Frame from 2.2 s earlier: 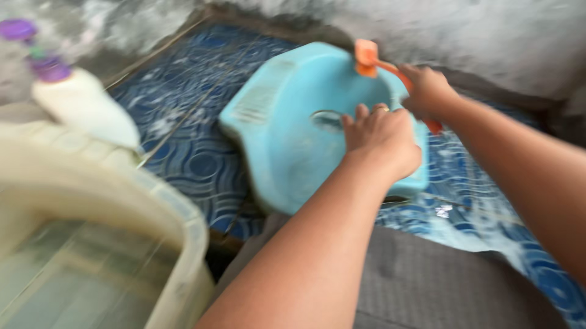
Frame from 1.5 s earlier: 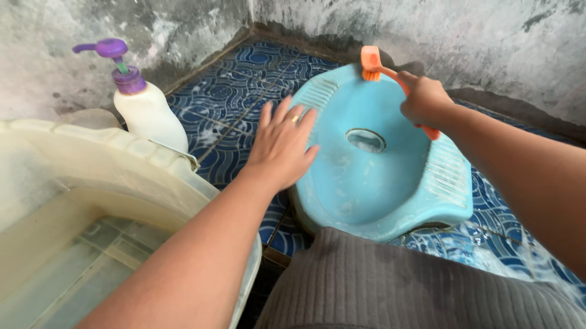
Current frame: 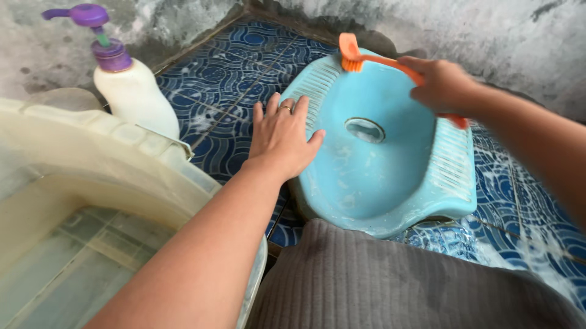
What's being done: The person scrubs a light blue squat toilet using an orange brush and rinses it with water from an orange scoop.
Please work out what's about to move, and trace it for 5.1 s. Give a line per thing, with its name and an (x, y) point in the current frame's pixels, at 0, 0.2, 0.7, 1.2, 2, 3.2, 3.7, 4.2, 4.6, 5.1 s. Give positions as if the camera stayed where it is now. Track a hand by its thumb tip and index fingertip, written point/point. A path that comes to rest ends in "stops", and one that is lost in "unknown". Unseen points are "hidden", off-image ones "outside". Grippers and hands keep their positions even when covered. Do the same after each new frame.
orange scrub brush: (396, 65) (445, 90) (398, 115) (404, 112) (409, 111) (394, 103) (386, 97) (407, 97) (414, 99) (407, 103)
left hand: (323, 132)/(304, 96) (320, 134)/(301, 100) (322, 137)/(308, 109) (321, 139)/(308, 116) (322, 139)/(308, 115) (326, 132)/(313, 112) (325, 132)/(311, 112) (326, 131)/(313, 110) (320, 135)/(308, 114) (318, 135)/(307, 118)
right hand: (425, 93)/(405, 60) (457, 89)/(459, 95) (404, 108)/(397, 107) (411, 111)/(403, 106) (423, 105)/(409, 104) (414, 94)/(405, 95) (407, 85)/(408, 85) (417, 96)/(406, 86) (426, 87)/(419, 87) (418, 101)/(411, 99)

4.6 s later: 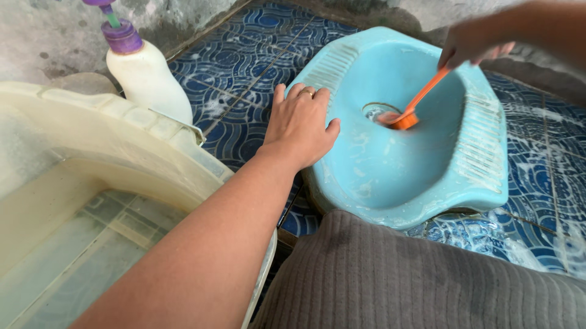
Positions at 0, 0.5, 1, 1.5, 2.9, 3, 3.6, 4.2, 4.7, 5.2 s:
orange scrub brush: (436, 80) (429, 84) (449, 96) (451, 108) (515, 97) (524, 86) (523, 119) (513, 123) (441, 140) (468, 138)
right hand: (449, 65)/(442, 66) (440, 81)/(432, 80) (481, 97)/(463, 87) (473, 116)/(458, 104) (573, 116)/(536, 92) (575, 100)/(535, 73) (566, 138)/(532, 116) (547, 145)/(509, 123) (453, 161)/(436, 139) (466, 159)/(446, 130)

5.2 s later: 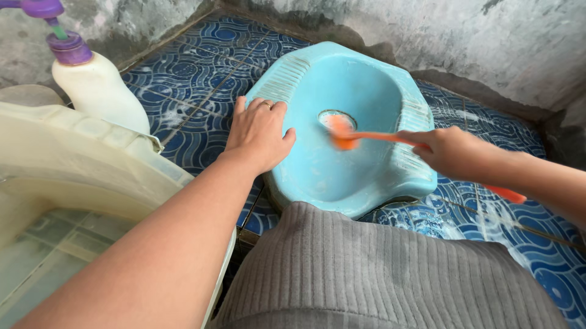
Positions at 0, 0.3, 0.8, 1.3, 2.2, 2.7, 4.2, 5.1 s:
orange scrub brush: (403, 139) (354, 131) (339, 131) (319, 119) (361, 91) (358, 84) (353, 73) (350, 74)
left hand: (291, 130)/(280, 115) (290, 121)/(277, 107) (285, 115)/(274, 102) (288, 118)/(276, 105) stops
right hand: (402, 157)/(385, 132) (361, 137)/(351, 131) (345, 140)/(342, 130) (332, 135)/(322, 117) (379, 110)/(353, 84) (381, 100)/(345, 79) (377, 86)/(343, 66) (378, 89)/(342, 68)

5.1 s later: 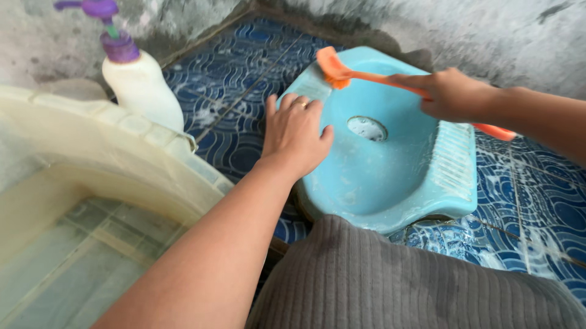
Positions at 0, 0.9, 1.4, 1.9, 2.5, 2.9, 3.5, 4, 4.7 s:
orange scrub brush: (396, 82) (383, 65) (376, 54) (383, 51) (393, 97) (366, 82) (398, 100) (379, 48) (364, 63)
right hand: (426, 99)/(387, 75) (410, 82)/(374, 61) (406, 71)/(367, 49) (405, 69)/(373, 45) (414, 117)/(379, 88) (396, 97)/(352, 74) (423, 121)/(381, 93) (385, 66)/(364, 39) (375, 70)/(359, 56)

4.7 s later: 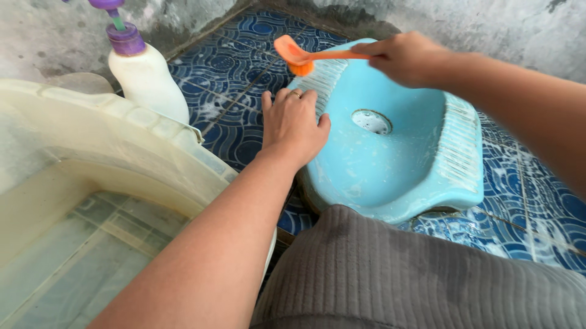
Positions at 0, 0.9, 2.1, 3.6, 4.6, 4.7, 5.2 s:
orange scrub brush: (362, 55) (394, 74) (372, 75) (384, 103) (396, 113) (391, 106) (388, 104)
left hand: (325, 116)/(311, 105) (325, 113)/(312, 106) (319, 117)/(305, 107) (302, 109)/(291, 107) (291, 110)/(281, 105) (291, 109)/(281, 105) (295, 110)/(284, 107)
right hand: (372, 61)/(356, 49) (408, 86)/(392, 72) (383, 87)/(363, 71) (397, 126)/(373, 99) (414, 141)/(378, 107) (414, 130)/(382, 101) (415, 124)/(376, 99)

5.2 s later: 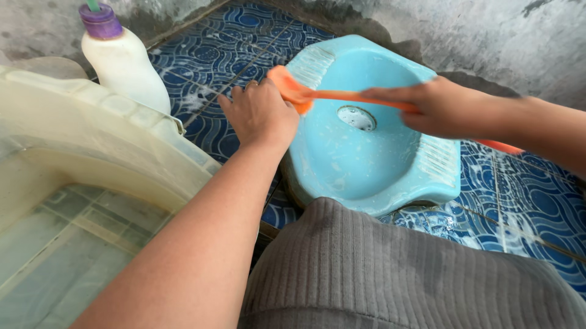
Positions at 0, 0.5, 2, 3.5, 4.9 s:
orange scrub brush: (375, 99) (368, 100) (482, 119) (504, 161) (483, 151)
left hand: (283, 103)/(271, 101) (282, 104)/(270, 101) (282, 108)/(275, 98) (416, 165)/(406, 146) (418, 170)/(405, 144)
right hand: (402, 120)/(364, 94) (400, 119)/(356, 94) (514, 145)/(492, 114) (529, 176)/(515, 157) (501, 164)/(489, 146)

